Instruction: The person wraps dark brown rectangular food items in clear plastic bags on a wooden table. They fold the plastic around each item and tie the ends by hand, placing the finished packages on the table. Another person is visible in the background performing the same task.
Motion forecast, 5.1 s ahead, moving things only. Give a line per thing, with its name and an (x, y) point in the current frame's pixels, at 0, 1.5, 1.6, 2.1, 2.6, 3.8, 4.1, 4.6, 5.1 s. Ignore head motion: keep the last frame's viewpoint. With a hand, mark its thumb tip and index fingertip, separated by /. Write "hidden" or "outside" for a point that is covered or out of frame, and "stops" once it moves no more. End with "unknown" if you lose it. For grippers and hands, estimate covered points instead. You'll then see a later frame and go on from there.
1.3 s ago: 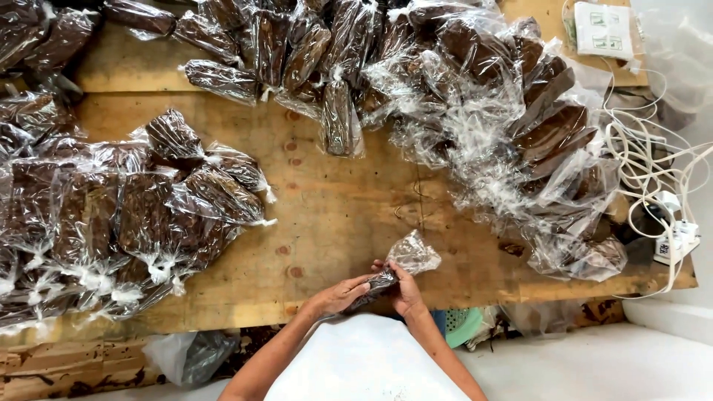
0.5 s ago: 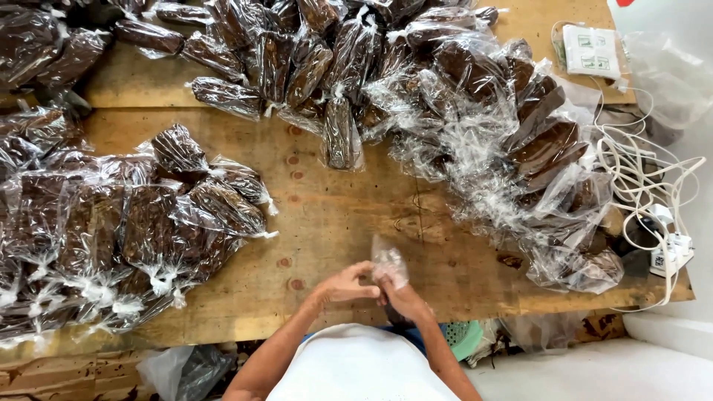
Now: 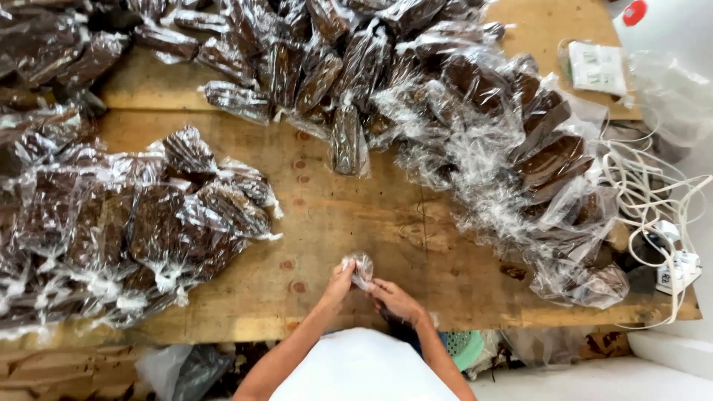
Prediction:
brown rectangular item in clear plastic bag: (390, 312) (388, 307) (389, 304) (389, 237) (354, 328) (382, 260) (380, 274) (375, 270) (382, 265)
left hand: (355, 256)/(360, 261) (360, 288)/(348, 288) (365, 283)/(345, 288) (391, 298)/(387, 301) (388, 298)/(389, 299) (379, 272)/(374, 253) (372, 276)/(364, 255) (374, 281)/(366, 274) (381, 279)/(382, 271)
right hand: (366, 286)/(363, 291) (375, 296)/(376, 298) (378, 293)/(379, 293) (397, 292)/(395, 286) (394, 312)/(393, 310) (382, 267)/(383, 264) (378, 273)/(379, 274) (383, 282)/(382, 285) (385, 270)/(380, 275)

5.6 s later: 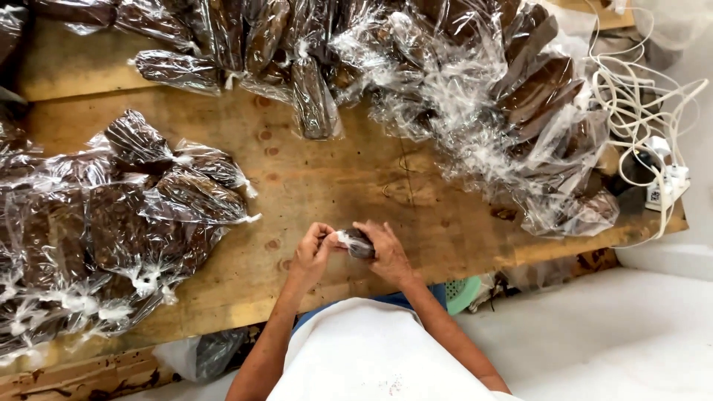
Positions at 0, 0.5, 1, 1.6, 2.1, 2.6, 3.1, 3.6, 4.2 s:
brown rectangular item in clear plastic bag: (359, 243) (169, 163) (150, 164) stops
green perforated plastic stool: (461, 293) (461, 293) (461, 293) (461, 293) (461, 293) (461, 293) (452, 306) (437, 314) (447, 301)
left hand: (335, 232)/(336, 234) (175, 211)/(175, 211) (353, 252)/(345, 227) (366, 256)/(364, 228) (366, 255)/(363, 228) (367, 255)/(363, 228) (367, 254)/(363, 227) (365, 256)/(359, 229) (368, 248)/(363, 222)
right hand: (358, 257)/(353, 226) (388, 252)/(393, 233) (467, 295)/(476, 291) (407, 331)/(409, 332) (411, 316)/(410, 316) (407, 322)/(408, 322) (417, 304)/(417, 303) (446, 310)/(450, 308) (474, 233)/(499, 230)

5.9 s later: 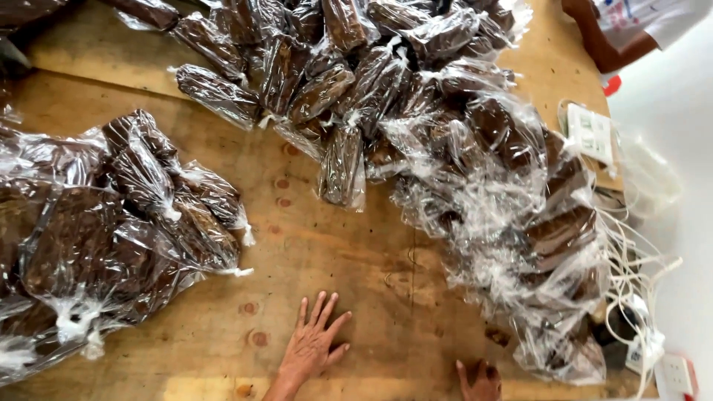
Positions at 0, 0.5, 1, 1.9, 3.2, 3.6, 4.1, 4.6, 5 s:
brown rectangular item in clear plastic bag: (570, 359) (570, 359) (570, 359) (570, 359) (602, 366) (604, 398) (465, 360) (434, 343) (420, 343)
left hand: (349, 344)/(349, 312) (347, 345)/(347, 313) (352, 348)/(352, 318) (347, 347)/(337, 317) (344, 344)/(332, 318) (374, 356)/(365, 330) (510, 387)/(502, 363) (443, 357)/(434, 348) (435, 365)/(408, 334)

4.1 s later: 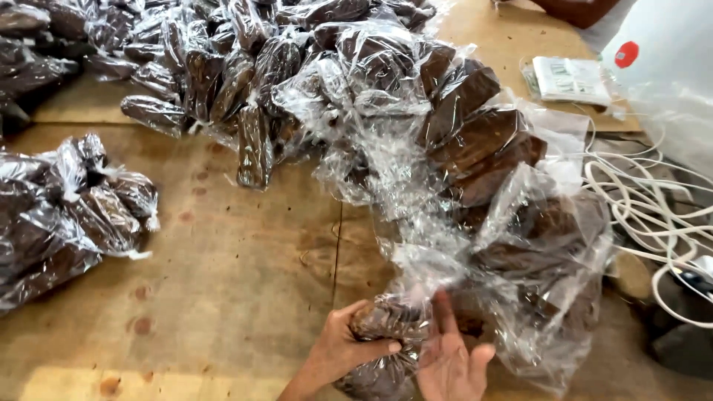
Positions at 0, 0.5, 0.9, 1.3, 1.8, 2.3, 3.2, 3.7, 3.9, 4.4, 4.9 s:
brown rectangular item in clear plastic bag: (384, 343) (379, 338) (351, 345) (324, 337) (324, 331) (325, 336) (328, 347) (323, 343) (351, 336) (352, 339) (346, 337)
left hand: (402, 351)/(399, 322) (363, 346)/(359, 338) (343, 351)/(314, 315) (368, 369)/(344, 310) (366, 362)/(341, 310) (321, 392)/(341, 385) outside outside outside (282, 385)/(289, 372) (289, 393)/(281, 394)
right hand: (477, 345)/(436, 303) (415, 317)/(393, 314) (409, 312)/(389, 305) unknown

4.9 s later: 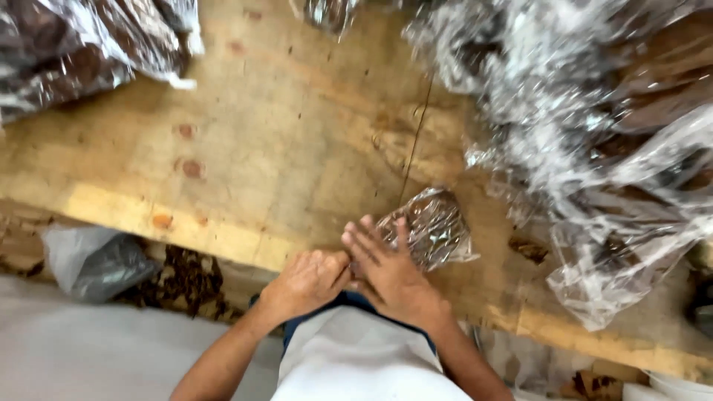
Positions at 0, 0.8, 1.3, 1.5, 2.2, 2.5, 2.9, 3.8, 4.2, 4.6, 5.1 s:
brown rectangular item in clear plastic bag: (423, 232) (425, 232) (428, 234) (437, 233) (387, 344) (418, 262) (411, 233) (403, 250) (384, 247) (373, 272) (387, 268)
left hand: (350, 267)/(342, 266) (345, 268)/(365, 239) (339, 255)/(320, 277) (339, 249)/(326, 274) (424, 306)/(427, 306) (427, 257)/(441, 251) (423, 252)/(424, 225) (411, 246)/(416, 237) (378, 253)/(386, 243) (319, 237)/(322, 234) (362, 243)/(371, 229)
right hand: (350, 285)/(346, 234) (357, 260)/(357, 259) (361, 262)/(364, 260) (367, 252)/(370, 246) (424, 353)/(409, 355) (430, 270)/(429, 260) (430, 229)/(427, 215) (418, 247)/(412, 253) (400, 252)/(397, 227) (367, 279)/(391, 269) (420, 273)/(432, 232)

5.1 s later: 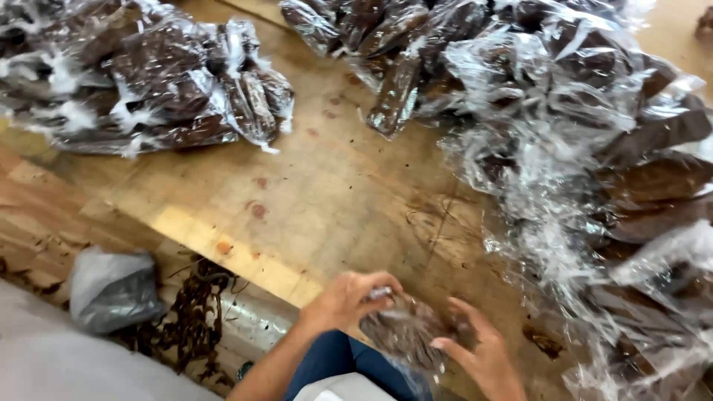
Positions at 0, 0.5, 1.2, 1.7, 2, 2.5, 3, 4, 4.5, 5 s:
brown rectangular item in clear plastic bag: (403, 330) (236, 76) stops
brown rectangular item in clear plastic bag: (657, 312) (657, 312) (659, 320) (537, 324) (504, 326) (487, 323) (468, 312) (430, 290) (420, 316) (422, 303)
left hand: (387, 298)/(396, 287) (276, 181)/(251, 149) (357, 292)/(362, 277) (428, 358)/(424, 284) (431, 332)/(428, 300) (391, 310)/(382, 310) (367, 294)/(379, 250) (395, 325)/(382, 291) (393, 340)/(385, 306) (406, 331)/(398, 298)
right hand: (434, 339)/(448, 304) (593, 368)/(615, 371) (569, 383)/(575, 372) (443, 373)/(452, 349) (420, 358)/(476, 292) (420, 319)/(432, 284) unknown

